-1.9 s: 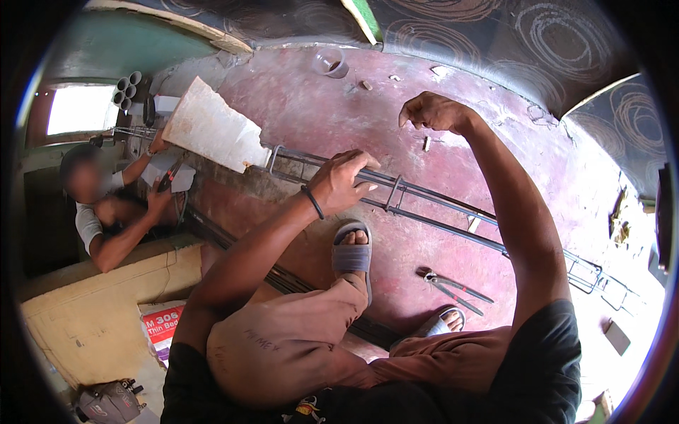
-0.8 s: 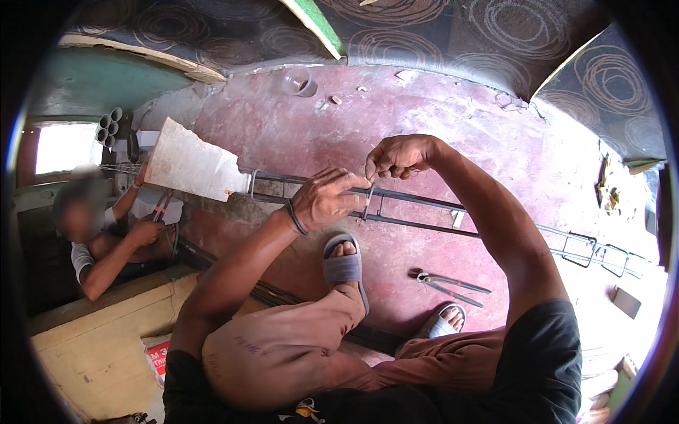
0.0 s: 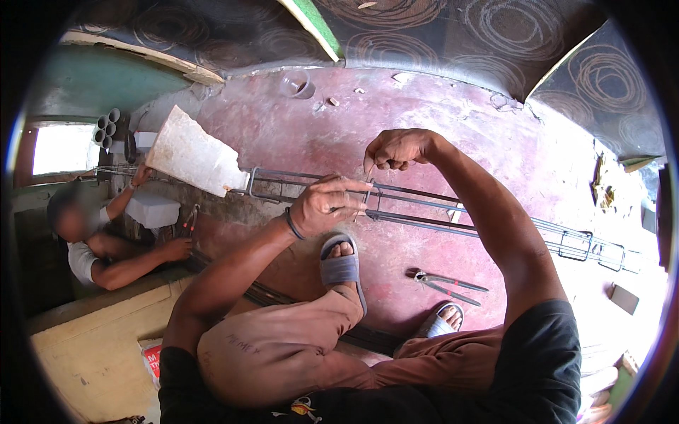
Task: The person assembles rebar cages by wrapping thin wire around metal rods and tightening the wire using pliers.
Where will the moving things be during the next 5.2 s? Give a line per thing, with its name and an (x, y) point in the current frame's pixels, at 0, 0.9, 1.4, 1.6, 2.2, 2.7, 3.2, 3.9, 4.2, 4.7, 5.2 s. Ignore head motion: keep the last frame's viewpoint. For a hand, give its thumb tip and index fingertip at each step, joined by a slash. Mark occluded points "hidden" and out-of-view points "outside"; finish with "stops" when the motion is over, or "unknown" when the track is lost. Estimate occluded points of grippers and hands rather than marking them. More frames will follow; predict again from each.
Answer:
thin tie wire: (367, 178) (374, 159) (374, 156) (373, 155) (368, 153) (374, 159) (377, 155) (383, 159) (384, 159) (368, 169) (375, 170)
left hand: (356, 211)/(360, 208) (377, 171)/(372, 167) (375, 183)/(373, 170) (377, 186)/(375, 170) (368, 184)/(373, 168) (368, 184)/(374, 170) (370, 184)/(376, 177) (378, 191)/(396, 177) (375, 195)/(391, 178) (373, 195)/(371, 192) (368, 182)/(370, 180)
right hand: (380, 166)/(371, 171) (388, 150)/(383, 152) (378, 136)/(371, 135) (380, 136)/(371, 136) (380, 140)/(368, 142) (377, 139)/(370, 141) (388, 149)/(376, 149) (385, 146)/(375, 145) (391, 151)/(375, 148) (369, 156)/(367, 153) (389, 159)/(381, 160)

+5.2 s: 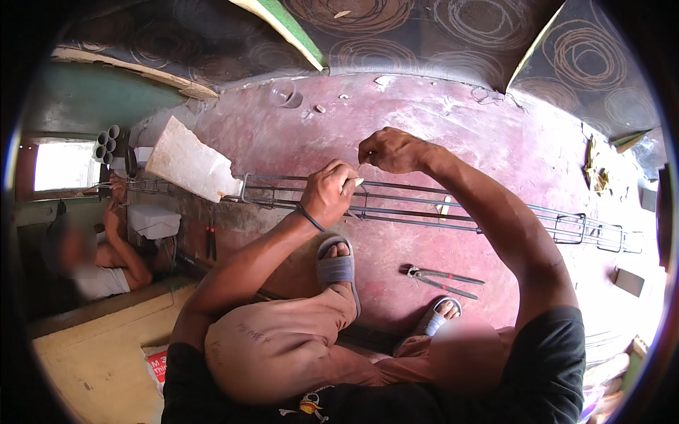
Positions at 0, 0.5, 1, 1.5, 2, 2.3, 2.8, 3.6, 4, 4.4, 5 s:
right hand: (371, 157)/(365, 159) (352, 156)/(350, 152) (358, 156)/(356, 153) (376, 188)/(369, 174) (376, 190)/(368, 180) (378, 187)/(368, 176) (381, 186)/(372, 176) (371, 189)/(364, 180) (368, 189)/(361, 180) (366, 176)/(356, 168) (366, 163)/(361, 160)

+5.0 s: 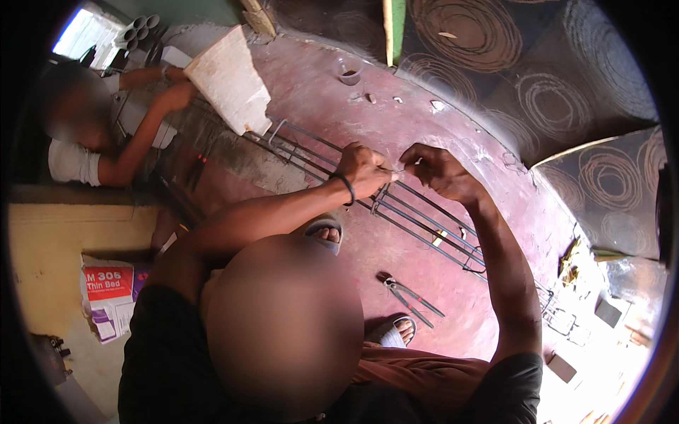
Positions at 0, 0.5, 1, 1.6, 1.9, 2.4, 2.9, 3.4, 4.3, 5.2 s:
metal tying pliers: (407, 296) (407, 296) (407, 296) (403, 295) (429, 298) (459, 171) (441, 154) (438, 166) (438, 155) (440, 187)
thin tie wire: (403, 170) (392, 172) (383, 174) (396, 172) (382, 164) (406, 147) (412, 144) (390, 167) (415, 177) (407, 176)
long rebar cage: (380, 198) (381, 194) (382, 193) (382, 193) (382, 193) (382, 193) (382, 193) (382, 193) (407, 198) (398, 198)
left hand: (393, 176)/(383, 175) (392, 169)/(384, 169) (384, 173)/(377, 164) (391, 166)/(402, 171) (375, 161)/(384, 146) (402, 137)/(411, 131) (407, 134)/(422, 119) (378, 149)/(374, 128) (436, 205)/(438, 195) (423, 201)/(431, 192)
right hand: (410, 169)/(406, 164) (399, 188)/(398, 186) (393, 233)/(392, 207) (396, 302)/(404, 285) (430, 312)/(426, 300) (476, 172)/(472, 165) (456, 142)/(451, 136) (455, 185)/(444, 162) (458, 155)/(436, 151) (435, 187)/(446, 197)

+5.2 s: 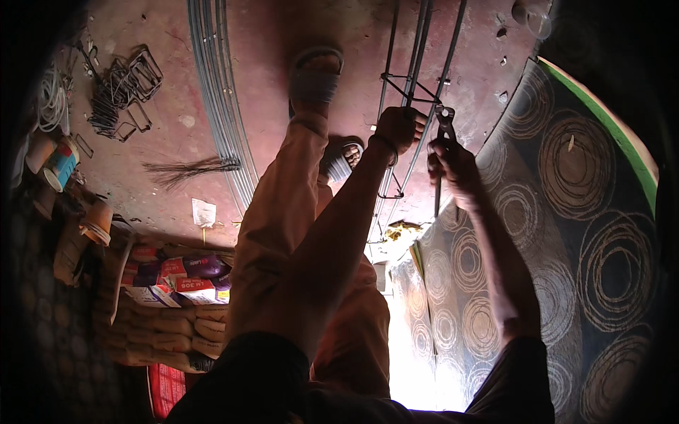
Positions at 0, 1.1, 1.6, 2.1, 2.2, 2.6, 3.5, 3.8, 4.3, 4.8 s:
metal tying pliers: (442, 146) (453, 148) (460, 153) (481, 131) (477, 135) (479, 148) (485, 124) (483, 146) (498, 122) (479, 144)
thin tie wire: (441, 105) (444, 105) (444, 106) (450, 104) (452, 104) (450, 104) (449, 102) (450, 108) (457, 109) (448, 106)
left hand: (417, 117)/(429, 123) (425, 125)/(434, 125) (425, 127)/(437, 123) (422, 123)/(432, 125) (426, 125)/(436, 125) (451, 155)/(437, 147) (496, 121)/(486, 116) (482, 106)/(490, 119) (486, 105)/(494, 103) (485, 113)/(485, 113)
right hand: (442, 142)/(433, 148) (451, 145)/(442, 148) (452, 163)/(451, 166) (483, 146)/(491, 129) (481, 151)/(488, 140) (486, 138)/(483, 158) (508, 141)/(510, 138) (493, 176)/(498, 167) (526, 136)/(519, 98) (485, 170)/(494, 174)

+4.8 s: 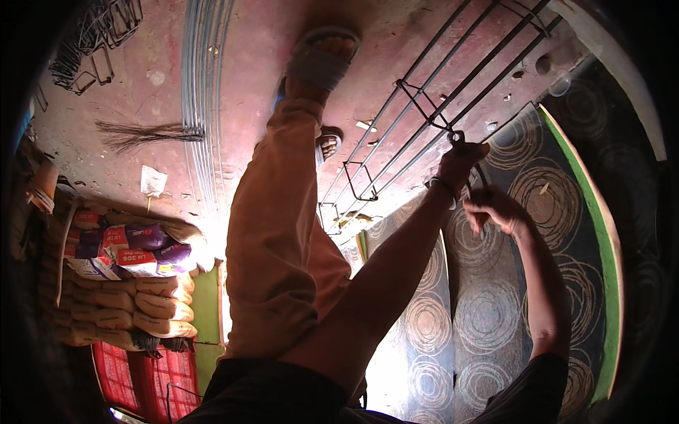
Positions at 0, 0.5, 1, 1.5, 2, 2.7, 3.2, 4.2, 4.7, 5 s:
metal tying pliers: (470, 173) (480, 160) (468, 171) (456, 181) (414, 258) (309, 240) (282, 160) stops
thin tie wire: (451, 129) (452, 129) (451, 126) (451, 132) hidden hidden (359, 218) (447, 276) (443, 222) (412, 242)
left hand: (487, 149)/(483, 146) (489, 144)/(488, 145) (485, 142)/(480, 149) (473, 150)/(469, 152) (432, 234)/(409, 216) (341, 217)/(333, 215) (370, 219)/(370, 209) (441, 286)/(452, 269) (468, 243)/(461, 238) (427, 253)/(429, 246)
right hand: (469, 198)/(475, 202) (490, 171)/(495, 170) (467, 196)/(482, 180) (456, 208)/(448, 205) (407, 281)/(390, 264) (262, 241)/(267, 223) (256, 178)/(284, 176) (415, 267)/(419, 244) (427, 227)/(435, 210) (397, 243)/(407, 235)

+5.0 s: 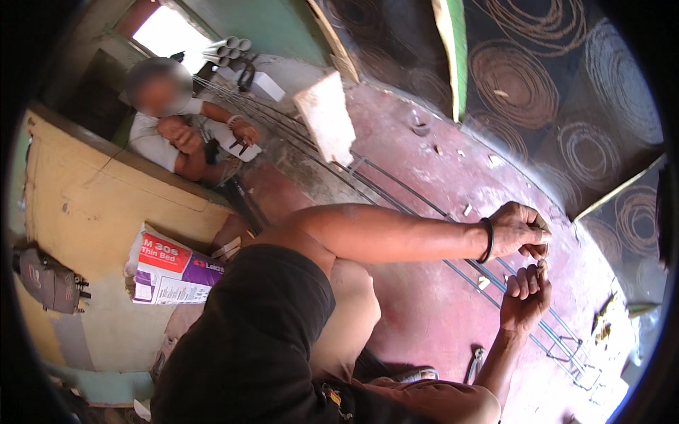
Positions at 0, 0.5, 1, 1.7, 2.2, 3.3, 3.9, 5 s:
thin tie wire: (544, 258) (493, 272) (418, 188) (367, 183) (363, 181) (365, 169) (362, 172) (363, 182)
left hand: (549, 239)/(545, 236) (452, 239)/(458, 223) (389, 197)/(391, 190) (361, 198)/(359, 191) (353, 198)/(349, 190) (358, 161)/(356, 160) (356, 172)/(359, 166) (357, 184)/(361, 182)
right hand: (549, 277)/(544, 263) (506, 277)/(502, 274) (424, 189)/(425, 188) (378, 175)/(383, 179) (373, 176)/(379, 179) (370, 177)/(377, 176) (364, 175)/(370, 173) (365, 176)/(371, 177)

